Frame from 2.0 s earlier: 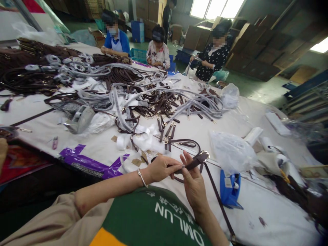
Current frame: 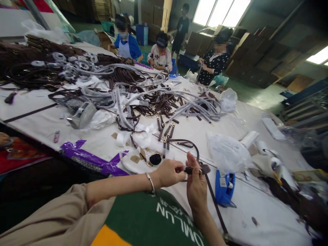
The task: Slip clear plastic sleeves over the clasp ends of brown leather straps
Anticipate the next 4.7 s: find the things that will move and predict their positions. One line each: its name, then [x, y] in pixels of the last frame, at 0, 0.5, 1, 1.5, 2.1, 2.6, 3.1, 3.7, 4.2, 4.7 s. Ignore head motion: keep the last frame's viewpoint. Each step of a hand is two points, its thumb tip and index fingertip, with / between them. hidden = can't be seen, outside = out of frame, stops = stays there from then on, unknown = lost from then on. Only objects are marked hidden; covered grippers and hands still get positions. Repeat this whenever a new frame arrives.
brown leather strap with gold clasps: [197, 169] [196, 174] [197, 170] [193, 164] [196, 168] [202, 173] [218, 177] [211, 168] [170, 171] [155, 172]
long clear plastic sleeve: [183, 171] [181, 170] [186, 170] [184, 166] [182, 168] [190, 176] [200, 185] [146, 196] [152, 183] [137, 172]
left hand: [184, 174]/[181, 177] [182, 170]/[179, 172] [185, 168]/[184, 174] [185, 167]/[181, 170] [181, 166]/[179, 169] [189, 174]/[188, 177] [205, 186]/[204, 169] outside [151, 179]/[158, 177] [145, 161]/[141, 171]
right hand: [195, 168]/[192, 157] [191, 180]/[190, 169] [190, 172]/[189, 175] [189, 168]/[186, 169] [187, 174]/[186, 170] [194, 176]/[192, 174] [213, 183]/[209, 172] [221, 167]/[220, 163] [168, 173]/[168, 167] [155, 176]/[152, 167]

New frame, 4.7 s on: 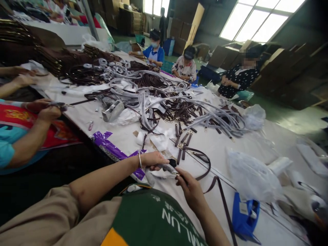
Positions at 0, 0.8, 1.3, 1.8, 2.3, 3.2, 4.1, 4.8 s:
brown leather strap with gold clasps: [179, 175] [170, 171] [174, 168] [173, 164] [172, 170] [169, 173] [173, 181] [187, 185]
long clear plastic sleeve: [161, 171] [147, 158] [149, 158] [146, 156] [146, 158] [145, 159] [154, 164] [169, 180]
left hand: [170, 162]/[165, 170] [164, 167]/[164, 169] [168, 165]/[166, 168] [169, 164]/[167, 166] [168, 168]/[165, 170] [164, 168]/[164, 168] [166, 178]/[167, 178] [171, 190]/[176, 183]
right hand: [180, 179]/[176, 169] [167, 170]/[165, 167] [170, 169]/[170, 167] [172, 171]/[170, 164] [171, 165]/[169, 168] [165, 172]/[165, 177] [168, 179]/[167, 184] [182, 194]/[180, 196]

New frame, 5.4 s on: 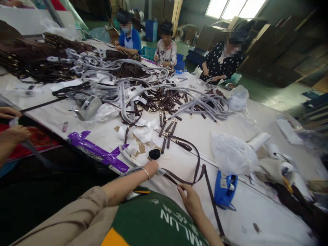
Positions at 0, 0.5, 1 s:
brown leather strap with gold clasps: [177, 182] [192, 179] [203, 189]
long clear plastic sleeve: [151, 171] [172, 191] [183, 193]
left hand: [156, 169]/[158, 169] [178, 189]/[180, 186] [185, 184]/[188, 185]
right hand: [180, 188]/[178, 187] [193, 168]/[183, 166] [198, 179]/[188, 170]

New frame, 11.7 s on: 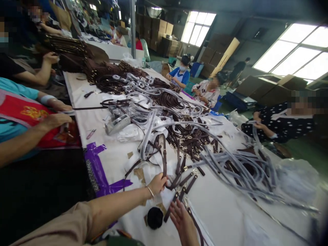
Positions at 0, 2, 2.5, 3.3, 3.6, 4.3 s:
brown leather strap with gold clasps: [168, 183] [191, 234] [197, 235] [201, 234] [193, 231] [205, 231]
left hand: [166, 178]/[168, 179] [178, 216]/[179, 221] [170, 222]/[170, 222] [162, 235]/[158, 237] [159, 225]/[154, 228] [140, 188]/[139, 190]
right hand: [180, 205]/[174, 200] [190, 235]/[182, 234] [200, 227]/[196, 225] [195, 235]/[190, 223] [183, 233]/[184, 223] [199, 235]/[198, 228]

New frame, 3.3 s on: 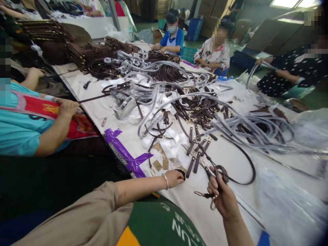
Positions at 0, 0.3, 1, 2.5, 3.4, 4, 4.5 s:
brown leather strap with gold clasps: [221, 175] [214, 176] [223, 176] [205, 179] [210, 195] [256, 205] [230, 197]
long clear plastic sleeve: [167, 145] [167, 145] [171, 146] [192, 174] [189, 193] [188, 183] [186, 186]
left hand: [187, 184]/[184, 186] [182, 179]/[179, 181] [160, 157]/[159, 158] [189, 180]/[187, 178] [188, 180]/[188, 182] [191, 194]/[199, 192] [193, 194]/[197, 195]
right hand: [216, 176]/[210, 170] [205, 178]/[204, 173] [218, 178]/[216, 175] [190, 179]/[191, 185] [202, 195]/[200, 191] [285, 214]/[265, 192] [242, 200]/[233, 183]

